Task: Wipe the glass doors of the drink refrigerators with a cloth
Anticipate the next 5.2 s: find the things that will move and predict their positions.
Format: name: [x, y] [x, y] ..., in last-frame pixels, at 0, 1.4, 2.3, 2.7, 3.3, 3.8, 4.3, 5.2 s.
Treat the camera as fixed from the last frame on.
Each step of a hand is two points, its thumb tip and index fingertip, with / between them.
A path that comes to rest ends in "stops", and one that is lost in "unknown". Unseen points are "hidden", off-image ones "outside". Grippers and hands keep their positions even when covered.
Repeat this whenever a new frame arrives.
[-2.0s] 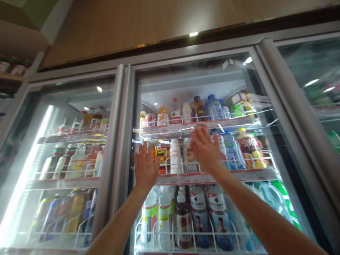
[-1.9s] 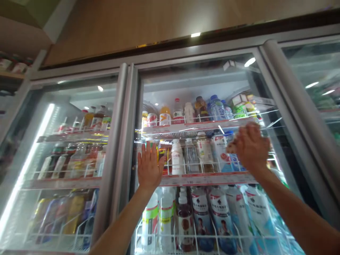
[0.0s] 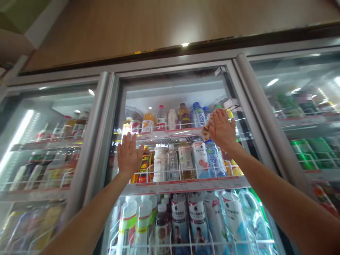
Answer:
small light patterned cloth: [210, 127] [209, 156] [208, 172] [221, 190] [227, 194] [231, 214] [235, 219] outside
left hand: [141, 145]/[135, 135] [133, 167]/[130, 153] [138, 190]/[131, 173] stops
right hand: [203, 127]/[205, 115] [202, 152]/[201, 138] [202, 172]/[202, 157] [215, 185]/[213, 168] [217, 192]/[219, 175] [220, 209]/[222, 190] [226, 216]/[229, 197] outside/[243, 243]

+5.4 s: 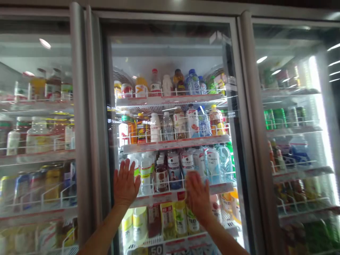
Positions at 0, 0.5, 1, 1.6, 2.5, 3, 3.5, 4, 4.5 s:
small light patterned cloth: [191, 190] [185, 183] [186, 164] [225, 157] [211, 158] [198, 154] [209, 149] [218, 139] [211, 141]
right hand: [195, 189]/[192, 177] [190, 187]/[185, 175] [190, 167]/[186, 156] [218, 158]/[226, 146] [208, 160]/[207, 148] [193, 157]/[191, 144] [204, 150]/[208, 137] [212, 143]/[216, 131] [203, 146]/[206, 133]

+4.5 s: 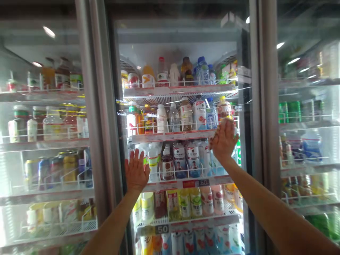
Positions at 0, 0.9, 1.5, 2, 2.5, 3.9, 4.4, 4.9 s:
small light patterned cloth: [219, 133] [223, 130] [194, 138] [175, 156] [182, 173] [137, 154] [132, 128] [151, 121]
right hand: [210, 138]/[214, 125] [214, 133]/[219, 121] [195, 143]/[195, 131] [179, 166]/[175, 154] [187, 180]/[183, 168] [142, 170]/[132, 162] [137, 138]/[129, 125] [218, 126]/[225, 114]

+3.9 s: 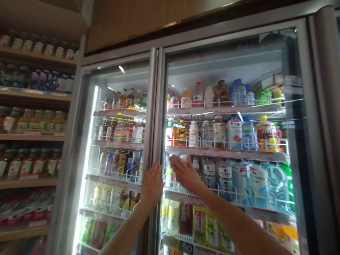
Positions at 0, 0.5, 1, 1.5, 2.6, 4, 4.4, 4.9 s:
small light patterned cloth: [174, 161] [173, 139] [189, 136] [197, 131] [219, 149] [208, 193] [189, 162] [226, 158]
left hand: [159, 178]/[162, 165] [177, 156]/[175, 143] [206, 145]/[202, 135] [212, 140]/[209, 128] [220, 164]/[224, 154] [201, 205]/[209, 197] [196, 179]/[200, 170] [222, 171]/[230, 160]
right hand: [177, 176]/[170, 167] [176, 148]/[171, 137] [259, 148]/[268, 135] [257, 150]/[267, 136] [258, 151]/[268, 137] stops

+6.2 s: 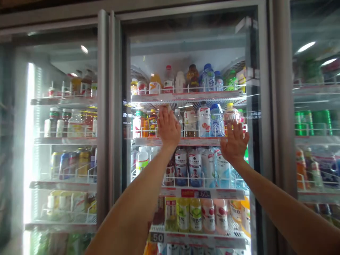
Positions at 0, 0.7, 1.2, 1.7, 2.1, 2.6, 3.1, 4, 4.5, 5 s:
small light patterned cloth: [166, 112] [189, 134] [171, 131] [202, 120] [208, 125] [192, 124] [166, 127] [178, 152] [186, 165] [167, 160]
left hand: [182, 124]/[179, 112] [181, 147]/[185, 135] [169, 143]/[172, 131] [196, 134]/[202, 123] [201, 137]/[207, 128] [183, 135]/[188, 123] [167, 141]/[169, 130] [173, 165]/[177, 154] [180, 178]/[186, 168] [166, 173]/[170, 163]

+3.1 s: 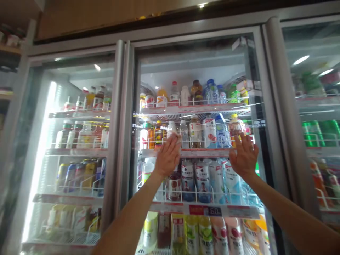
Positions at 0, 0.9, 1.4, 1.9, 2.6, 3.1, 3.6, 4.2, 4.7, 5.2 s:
small light patterned cloth: [174, 138] [186, 164] [195, 178] [175, 172] [155, 128] [156, 115] [145, 119] [167, 126] [186, 144] [195, 144]
left hand: [175, 153]/[177, 141] [182, 178]/[185, 166] [189, 192]/[195, 181] [174, 186]/[178, 175] [169, 137]/[166, 126] [172, 123]/[168, 114] [162, 128]/[159, 118] [173, 138]/[173, 128] [184, 159]/[187, 147] [190, 158]/[195, 147]

